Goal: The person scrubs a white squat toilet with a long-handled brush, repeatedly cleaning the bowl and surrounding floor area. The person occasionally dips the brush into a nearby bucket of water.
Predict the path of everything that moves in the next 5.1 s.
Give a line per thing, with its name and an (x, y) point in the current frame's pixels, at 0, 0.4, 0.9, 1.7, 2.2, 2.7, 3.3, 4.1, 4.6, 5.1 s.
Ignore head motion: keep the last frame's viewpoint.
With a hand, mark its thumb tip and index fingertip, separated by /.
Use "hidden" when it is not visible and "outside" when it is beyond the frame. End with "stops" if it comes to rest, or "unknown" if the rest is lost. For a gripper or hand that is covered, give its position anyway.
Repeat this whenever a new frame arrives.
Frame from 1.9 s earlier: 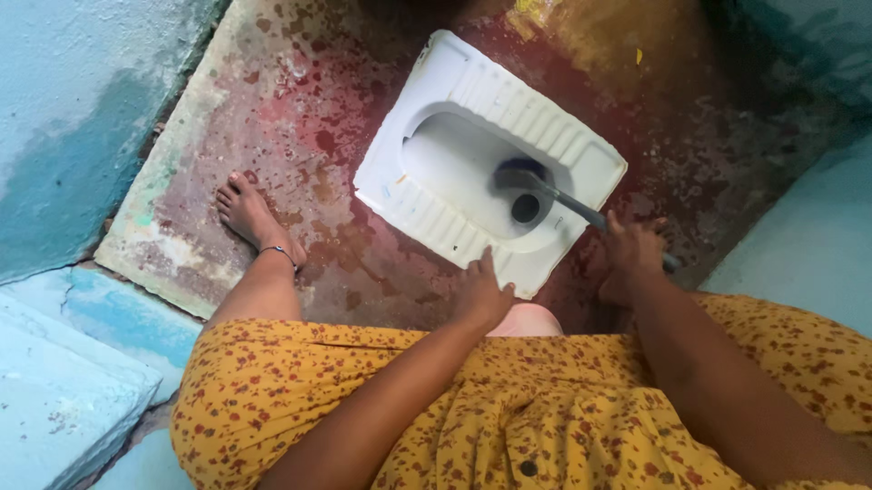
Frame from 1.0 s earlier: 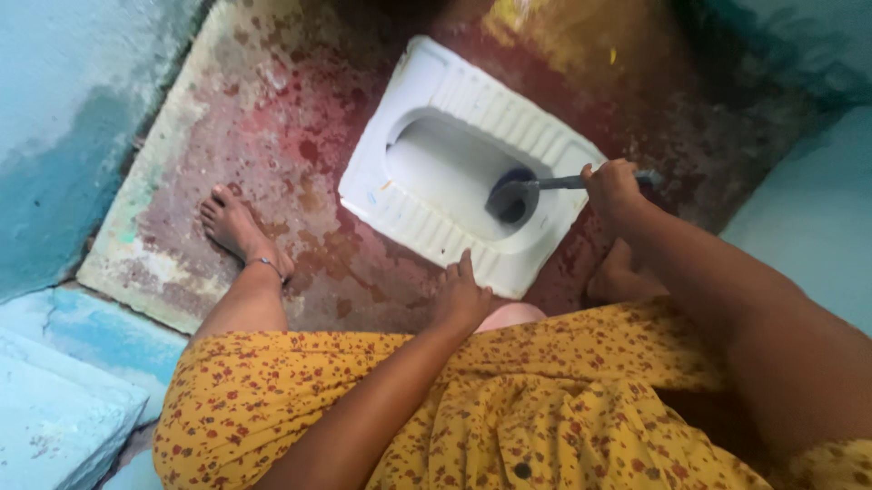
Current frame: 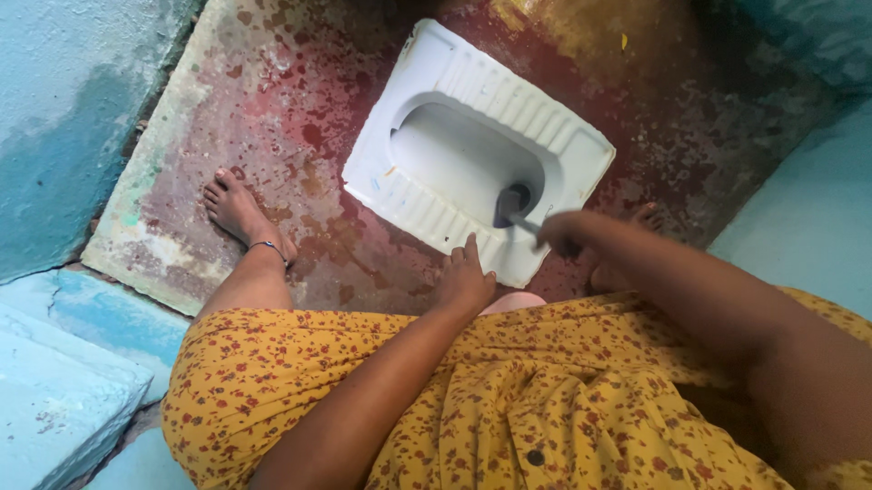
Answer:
long-handled grey toilet brush with purple bristles: (531, 229) (525, 195) (542, 192) (518, 199) (514, 207) (513, 186) (565, 168) (522, 125) (516, 221) (439, 187)
left hand: (494, 276)/(469, 234) (499, 275)/(476, 232) (496, 276)/(473, 232) (498, 275)/(474, 232) (495, 277)/(471, 234) (496, 276)/(471, 234) (493, 275)/(468, 233) (490, 275)/(465, 233) (511, 285)/(497, 263) (507, 283)/(493, 265)
right hand: (540, 247)/(552, 252) (520, 193)/(515, 204) (543, 208)/(549, 203) (509, 216)/(509, 216) (518, 225)/(525, 224) (515, 205)/(502, 194) (608, 127)/(582, 156) (575, 91)/(561, 101) (547, 247)/(545, 229) (508, 226)/(479, 200)

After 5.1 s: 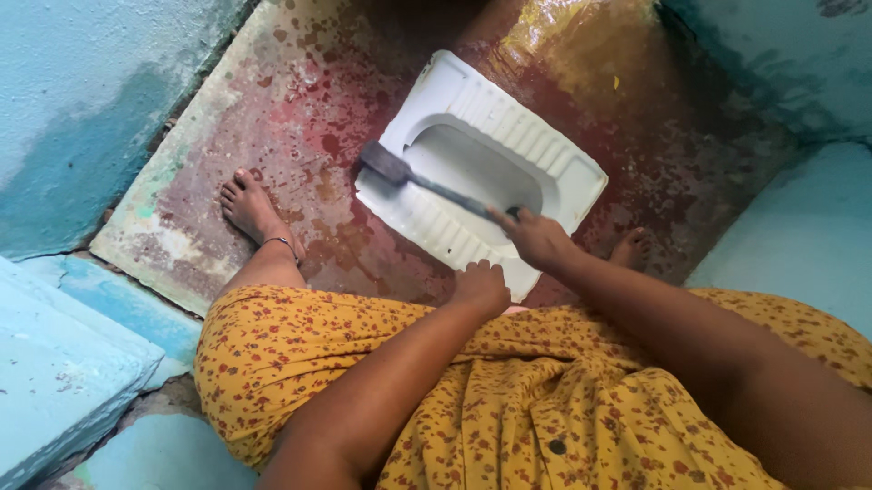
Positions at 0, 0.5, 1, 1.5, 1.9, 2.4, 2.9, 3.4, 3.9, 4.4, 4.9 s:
long-handled grey toilet brush with purple bristles: (452, 196) (461, 170) (465, 180) (458, 232) (466, 190) (465, 213) (459, 211) (461, 212) (470, 232) (470, 217) (447, 238)
right hand: (512, 237)/(488, 211) (520, 228)/(496, 204) (527, 237)/(504, 216) (515, 250)/(496, 238) (528, 229)/(513, 220) (538, 246)/(511, 229) (525, 241)/(498, 222) (529, 242)/(499, 219) (526, 256)/(499, 241) (527, 259)/(498, 233) (510, 258)/(479, 239)

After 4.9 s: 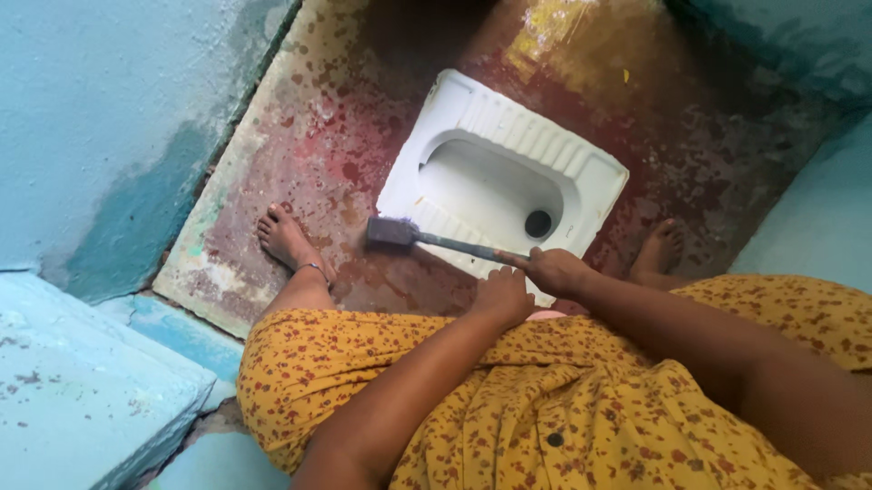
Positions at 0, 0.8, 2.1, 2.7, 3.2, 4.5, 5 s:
long-handled grey toilet brush with purple bristles: (467, 249) (512, 152) (464, 178) (489, 195) (483, 184) (495, 214) (489, 222)
left hand: (532, 299)/(518, 279) (526, 287)/(511, 255) (453, 239)/(436, 220) (455, 235)/(445, 261) (464, 237)/(450, 253) (453, 253)/(437, 270) (451, 267)/(438, 275)
right hand: (532, 261)/(499, 246) (536, 220)/(528, 181) (548, 338)/(562, 341) (547, 328)/(555, 326) (551, 330)/(550, 326) (534, 313)/(532, 310) (539, 312)/(536, 312)

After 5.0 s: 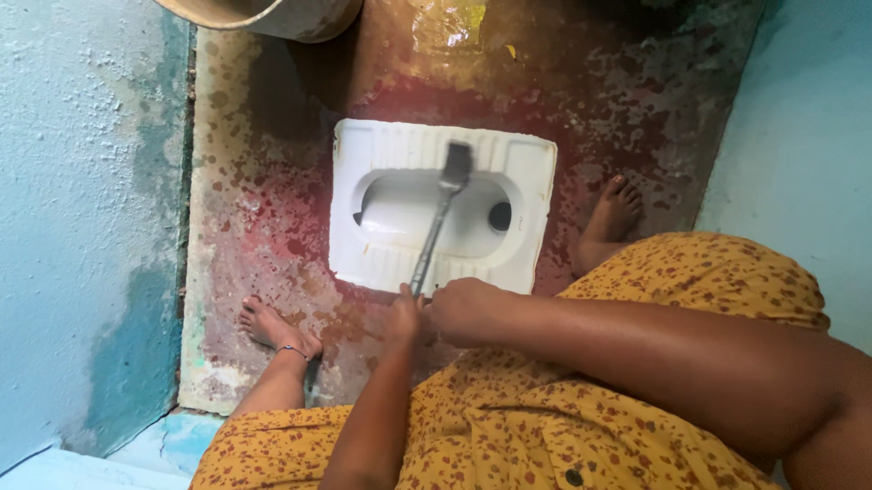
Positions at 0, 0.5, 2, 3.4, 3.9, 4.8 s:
long-handled grey toilet brush with purple bristles: (433, 231) (418, 253) (452, 281) (419, 317) (445, 284) (435, 308)
left hand: (414, 290)/(411, 300) (437, 286)/(433, 293) (444, 314)/(434, 322) (365, 344)/(379, 328) (429, 327)/(417, 313) (397, 353)/(397, 346)
right hand: (451, 327)/(454, 326) (445, 334)/(447, 320) (441, 216)/(445, 188) (435, 229)/(435, 202) (433, 229)/(434, 202) (427, 239)/(428, 214)

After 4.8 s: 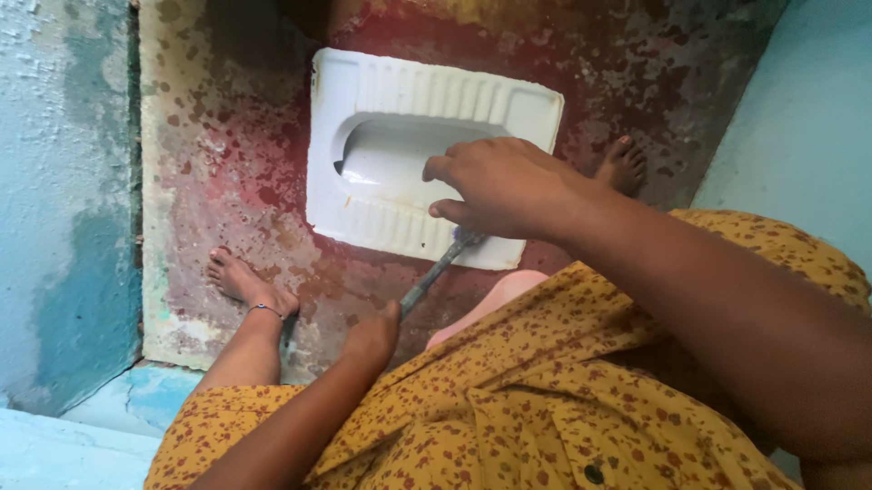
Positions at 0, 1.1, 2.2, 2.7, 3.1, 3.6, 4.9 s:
long-handled grey toilet brush with purple bristles: (431, 276) (495, 192) (324, 185) (349, 170) (382, 171) (382, 163) (398, 176)
left hand: (389, 323)/(389, 315) (470, 243)/(463, 231) (359, 244)/(337, 242) (375, 240)/(356, 238) (392, 242)/(377, 241) (399, 229)/(390, 233) (393, 242)/(377, 237)
right hand: (436, 209)/(435, 179) (451, 186)/(451, 149) (440, 177)/(441, 140) (436, 171)/(436, 135) stops

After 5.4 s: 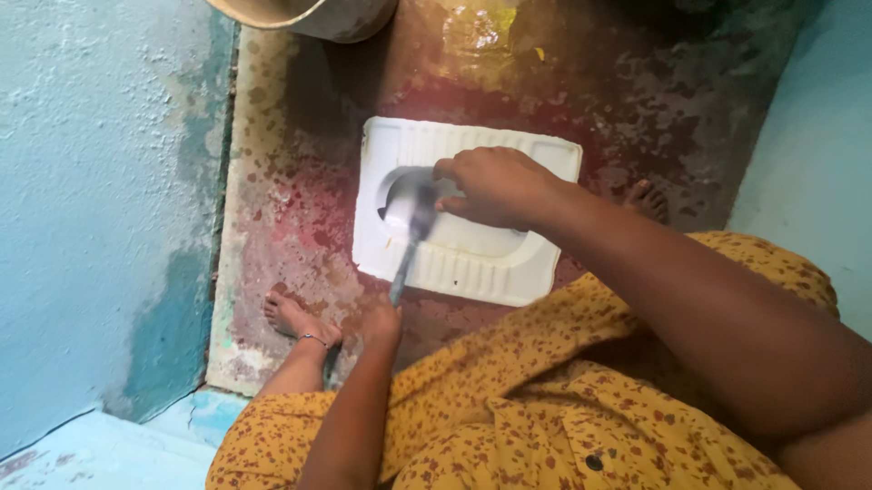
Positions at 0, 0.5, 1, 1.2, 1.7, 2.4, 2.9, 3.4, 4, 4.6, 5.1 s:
long-handled grey toilet brush with purple bristles: (406, 261) (433, 252) (427, 233) (410, 222) (430, 279) (435, 271) (446, 230) (429, 240) (428, 203) (428, 219) (483, 226)
left hand: (400, 307)/(380, 300) (431, 291)/(429, 300) (467, 277)/(453, 263) (436, 307)/(425, 291) (265, 273)/(263, 274) (297, 268)/(294, 273) (312, 271)/(312, 274) (322, 282)/(330, 281) (321, 285)/(329, 282) (326, 287)/(335, 288) (361, 299)/(365, 306)
right hand: (443, 207)/(442, 179) (437, 267)/(458, 252) (452, 254)/(455, 256) (450, 229)/(448, 230) (478, 278)/(485, 263) (479, 273)/(493, 264) (493, 204)/(518, 210) (463, 223)/(487, 210) (454, 192)/(478, 184) (455, 199)/(475, 187) (515, 203)/(533, 188)

